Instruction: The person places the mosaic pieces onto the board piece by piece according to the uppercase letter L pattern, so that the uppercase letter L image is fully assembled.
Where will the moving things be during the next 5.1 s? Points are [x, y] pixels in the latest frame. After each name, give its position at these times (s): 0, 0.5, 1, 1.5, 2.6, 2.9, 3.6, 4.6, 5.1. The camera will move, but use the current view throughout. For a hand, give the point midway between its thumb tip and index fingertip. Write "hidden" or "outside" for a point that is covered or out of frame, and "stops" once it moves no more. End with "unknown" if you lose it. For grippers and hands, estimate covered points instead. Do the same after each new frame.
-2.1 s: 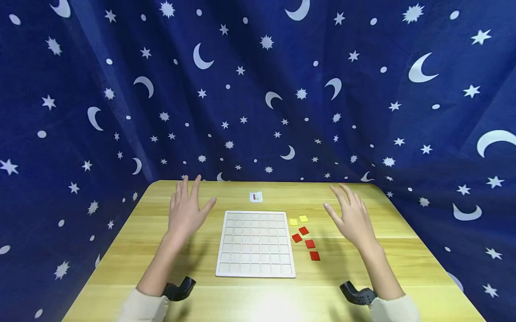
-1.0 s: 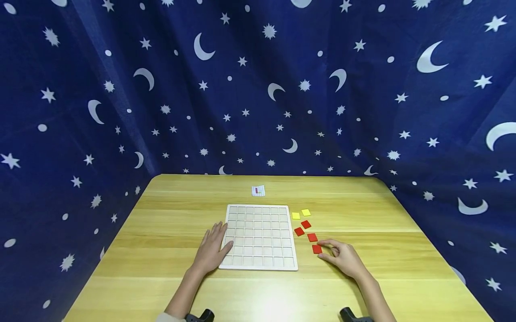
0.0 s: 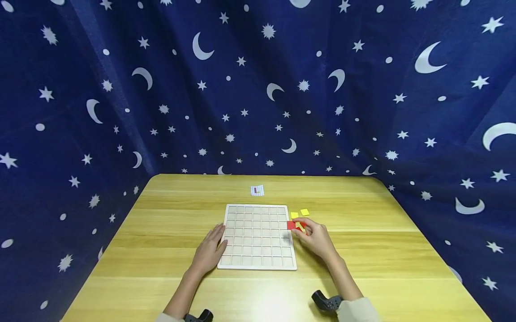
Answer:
red square tile: [291, 225] [265, 218] [250, 212] [248, 215] stops
red square tile: [311, 237] [311, 237] [311, 237] [311, 237] [311, 237] [311, 237] [311, 237] [312, 235] [300, 220]
right hand: [298, 229] [271, 220] [256, 213] [253, 216] [258, 218] [272, 221] [316, 236] [321, 238] [308, 223]

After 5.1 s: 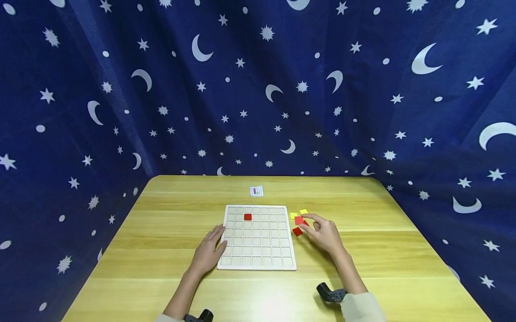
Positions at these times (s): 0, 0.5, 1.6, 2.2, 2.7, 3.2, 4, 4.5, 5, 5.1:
red square tile: [299, 220] [266, 216] [248, 224] stops
red square tile: [298, 232] [298, 232] [298, 232] [298, 232] [297, 232] [297, 232] [294, 227] [267, 233] [249, 233] [247, 232]
right hand: [307, 223] [274, 218] [254, 226] [256, 228] [288, 231] [305, 234] [301, 230] [274, 236] [255, 236] [254, 236]

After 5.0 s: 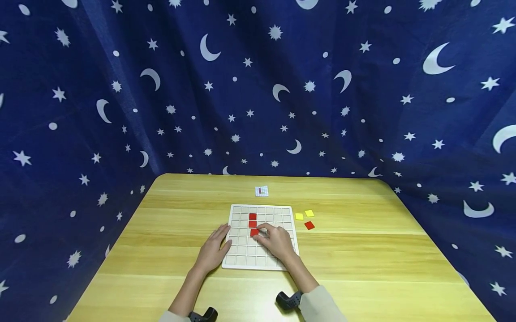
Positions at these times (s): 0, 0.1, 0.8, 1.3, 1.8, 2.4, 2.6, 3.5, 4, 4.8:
red square tile: [310, 225] [310, 225] [310, 225] [310, 225] [310, 225] [310, 224] [311, 224] [266, 238] [252, 240] [252, 240]
right hand: [260, 236] [259, 235] [258, 234] [267, 234] [303, 230] [317, 228] [318, 227] [273, 242] [257, 243] [257, 243]

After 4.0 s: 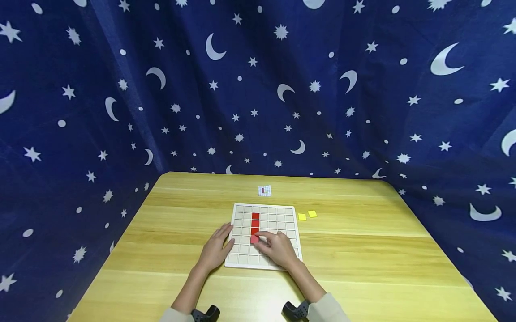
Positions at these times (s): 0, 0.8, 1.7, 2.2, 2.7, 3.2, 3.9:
yellow square tile: [302, 216] [302, 216] [302, 216] [302, 217] [304, 219] [301, 222] [273, 235]
right hand: [260, 242] [260, 243] [306, 223] [310, 219] [311, 222] [308, 224] [281, 239]

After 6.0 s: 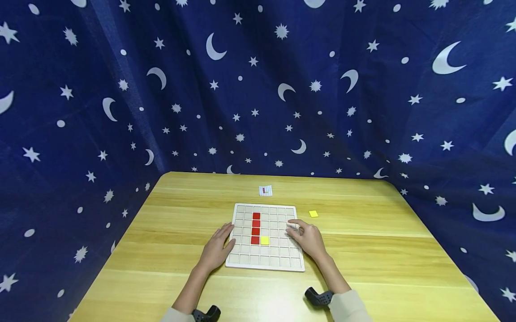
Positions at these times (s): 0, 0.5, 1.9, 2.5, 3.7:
yellow square tile: [314, 214] [314, 214] [311, 218] [285, 233] [274, 241]
right hand: [294, 228] [318, 216] [319, 221] [292, 237] [280, 245]

